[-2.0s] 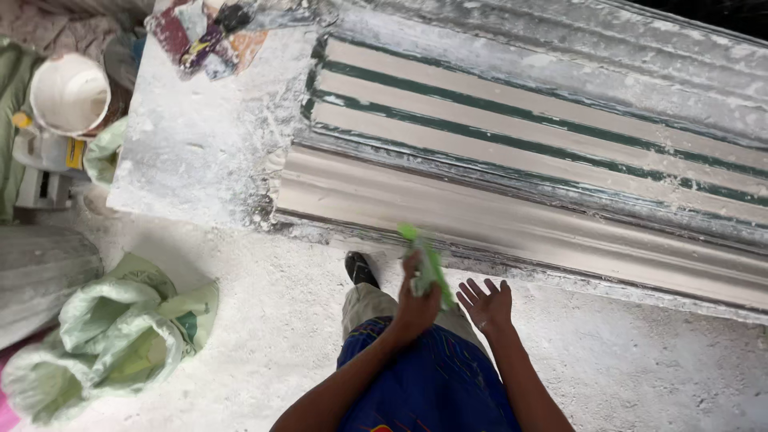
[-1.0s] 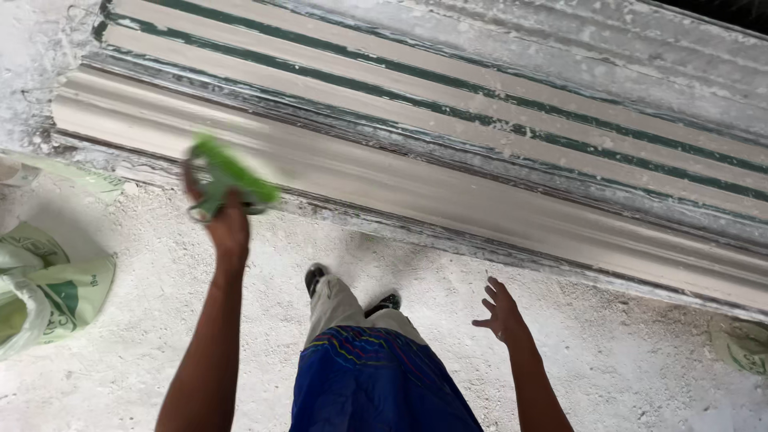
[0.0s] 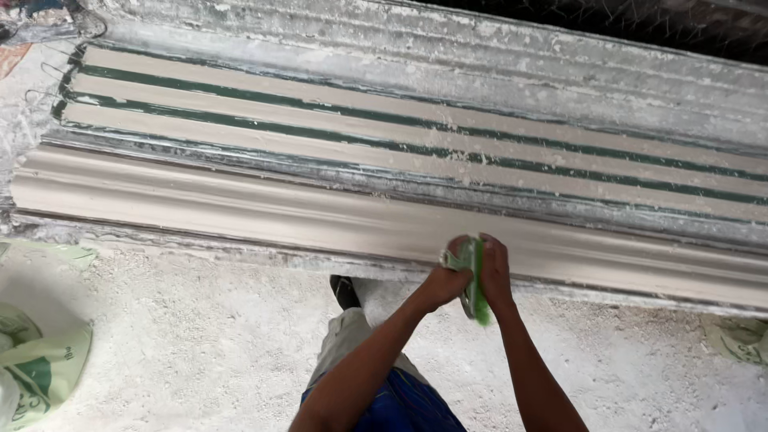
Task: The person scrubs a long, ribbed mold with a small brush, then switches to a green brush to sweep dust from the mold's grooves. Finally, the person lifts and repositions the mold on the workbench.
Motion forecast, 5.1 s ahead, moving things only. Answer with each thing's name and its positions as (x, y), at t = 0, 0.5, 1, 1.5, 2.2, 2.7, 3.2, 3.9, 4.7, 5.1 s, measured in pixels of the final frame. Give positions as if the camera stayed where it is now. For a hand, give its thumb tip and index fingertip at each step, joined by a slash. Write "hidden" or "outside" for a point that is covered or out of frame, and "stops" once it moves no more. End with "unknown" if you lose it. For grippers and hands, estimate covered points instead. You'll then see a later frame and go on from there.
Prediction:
green scrub brush: (472, 278) (258, 193) (311, 151) (484, 189) (578, 170) (410, 111) (422, 91) (605, 95) (328, 150) (553, 236)
left hand: (448, 258)/(442, 225) (244, 184)/(218, 164) (293, 179)/(294, 157) (482, 194)/(479, 157) (566, 179)/(552, 162) (428, 104)/(420, 93) (421, 99)/(415, 91) (587, 91)/(583, 70) (329, 149)/(308, 134) (536, 232)/(527, 206)
right hand: (490, 246)/(481, 238) (492, 231)/(490, 222) (484, 234)/(488, 224) (496, 240)/(500, 228) (589, 176)/(591, 164) (626, 154)/(632, 135) (664, 139)/(668, 118) (665, 149)/(677, 130) (690, 254)/(671, 253) (575, 247)/(567, 229)

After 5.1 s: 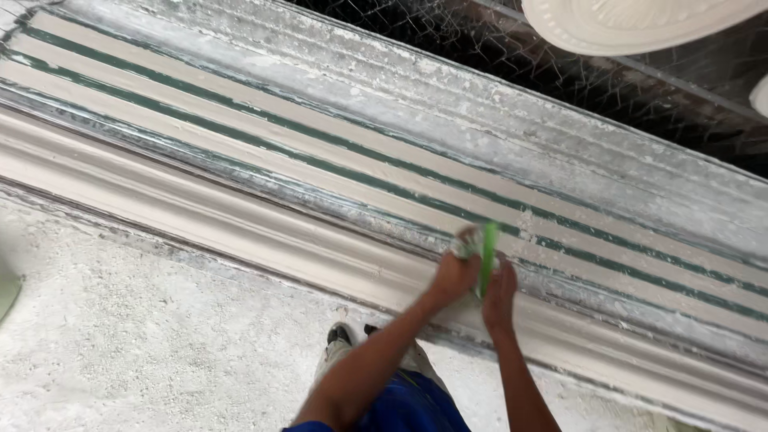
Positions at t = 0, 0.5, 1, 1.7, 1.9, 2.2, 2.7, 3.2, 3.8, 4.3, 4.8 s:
green scrub brush: (482, 256) (430, 250) (217, 203) (187, 233) (384, 310) (344, 250) (493, 353) (458, 298) (406, 247) (383, 187) (536, 269)
left hand: (468, 250)/(465, 224) (419, 227)/(412, 203) (216, 192)/(197, 172) (162, 231)/(139, 211) (376, 321)/(374, 297) (312, 272)/(308, 244) (476, 336)/(475, 326) (467, 301)/(449, 270) (394, 237)/(375, 215) (368, 208)/(353, 176) (512, 260)/(509, 237)
right hand: (502, 271)/(502, 255) (498, 304)/(511, 294) (508, 384)/(499, 376) (494, 377)/(481, 371) (484, 354)/(467, 345) (533, 349)/(524, 343) (547, 343)/(539, 339) (570, 349)/(549, 342) (590, 316)/(582, 307) (590, 298)/(598, 282) (589, 301)/(599, 285)

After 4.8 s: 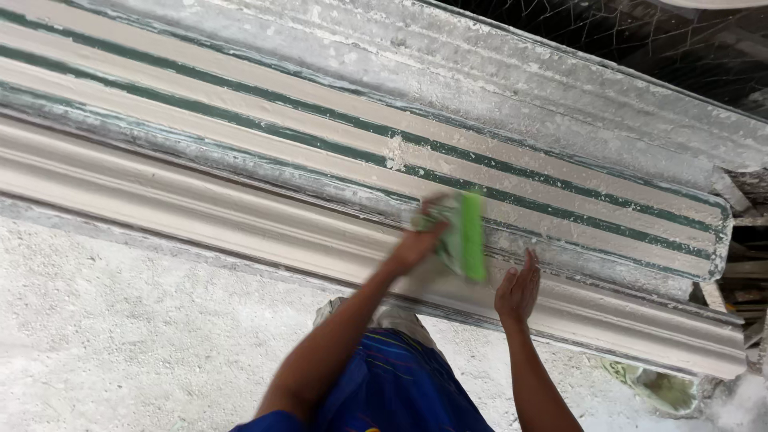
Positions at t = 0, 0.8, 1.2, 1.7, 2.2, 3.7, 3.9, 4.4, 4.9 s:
green scrub brush: (462, 235) (437, 150) (465, 142) (351, 85) (414, 118) (381, 99) (537, 174) (381, 167) (391, 174)
left hand: (437, 227)/(435, 203) (431, 150)/(428, 117) (466, 155)/(457, 124) (346, 85)/(337, 89) (404, 106)/(398, 109) (396, 111)/(380, 74) (535, 187)/(544, 150) (394, 167)/(368, 140) (389, 186)/(370, 160)
right hand: (515, 265)/(527, 247) (519, 262)/(532, 246) (527, 255)/(541, 238) (635, 234)/(623, 236) (619, 174)/(628, 158) (634, 215)/(622, 216) (594, 200)/(594, 186) (612, 262)/(627, 251) (629, 302)/(644, 292)

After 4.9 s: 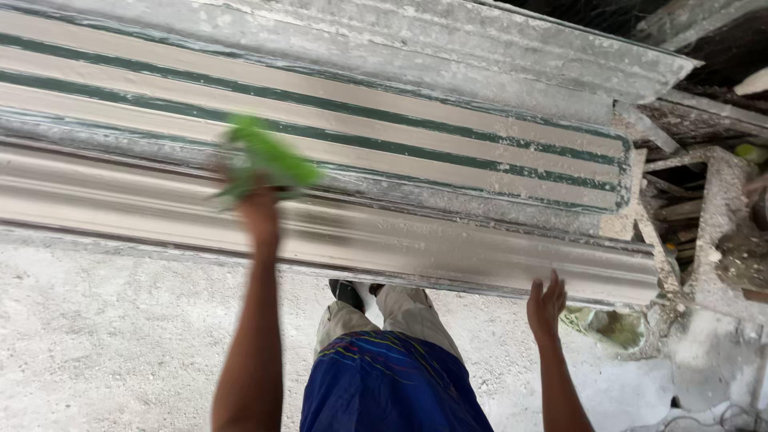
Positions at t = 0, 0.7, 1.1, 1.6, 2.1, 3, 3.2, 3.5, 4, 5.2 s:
green scrub brush: (266, 158) (241, 228) (531, 279) (454, 291) (393, 271) (511, 310) (637, 313) (598, 269) (637, 276) (554, 247)
left hand: (269, 172)/(235, 143) (265, 216)/(234, 192) (508, 275)/(512, 248) (452, 297)/(429, 272) (386, 295)/(368, 275) (534, 315)/(498, 308) (642, 339)/(622, 310) (589, 291)/(565, 267) (626, 270)/(614, 245) (540, 239)/(509, 216)
right hand: (537, 278)/(554, 267) (561, 326)/(546, 321) (543, 315)/(517, 304) (574, 317)/(548, 311) (590, 334)/(579, 327) (653, 297)/(630, 295) (637, 289)/(604, 286) (673, 282)/(665, 274) (653, 261)/(644, 256) (614, 231)/(620, 222)

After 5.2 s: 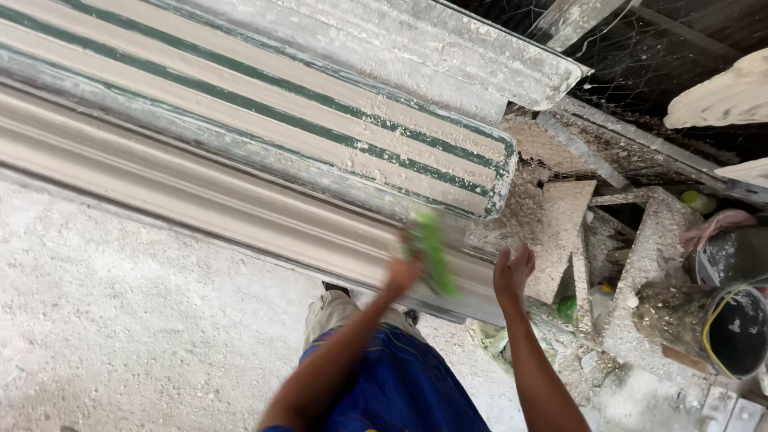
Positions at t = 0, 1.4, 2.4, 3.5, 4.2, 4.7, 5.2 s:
green scrub brush: (430, 252) (441, 241) (523, 285) (503, 319) (354, 162) (379, 176) (495, 231)
left hand: (417, 241)/(390, 211) (456, 256)/(433, 224) (512, 287)/(504, 258) (497, 353)/(521, 308) (362, 186)/(341, 162) (368, 181)/(365, 168) (485, 221)/(486, 215)
right hand: (501, 249)/(516, 242) (497, 262)/(504, 252) (574, 305)/(556, 301) (543, 319)/(514, 316) (527, 227)/(513, 224) (539, 244)/(521, 240) (523, 226)/(521, 226)

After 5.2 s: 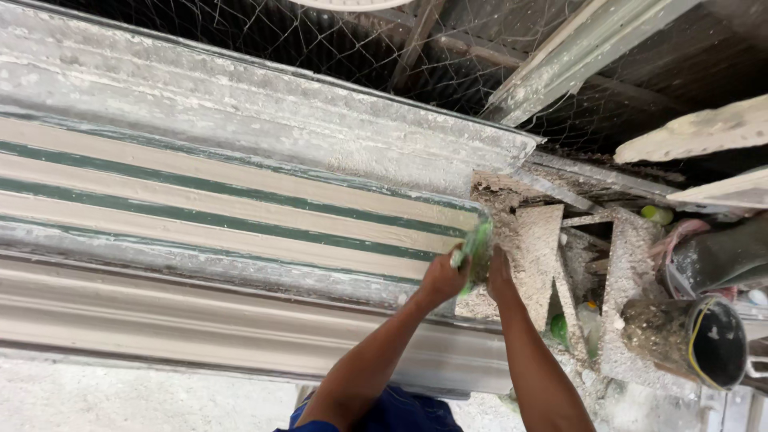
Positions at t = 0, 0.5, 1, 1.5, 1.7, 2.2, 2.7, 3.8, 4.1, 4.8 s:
green scrub brush: (474, 254) (262, 145) (219, 131) (444, 169) (323, 132) (480, 173) (495, 175) (522, 255) (350, 223) (380, 308)
left hand: (463, 246)/(463, 239) (293, 130)/(277, 107) (247, 143)/(238, 126) (431, 205)/(443, 166) (344, 163)/(336, 126) (466, 166)/(475, 135) (496, 165)/(484, 134) (514, 261)/(497, 232) (363, 238)/(333, 220) (371, 323)/(366, 296)
right hand: (499, 243)/(496, 243) (494, 242)/(494, 244) (468, 222)/(478, 219) (482, 245)/(490, 238) (498, 271)/(500, 268) (524, 257)/(524, 251) (524, 240)/(515, 236) (534, 255)/(524, 252) (537, 260)/(535, 258) (466, 278)/(453, 266)

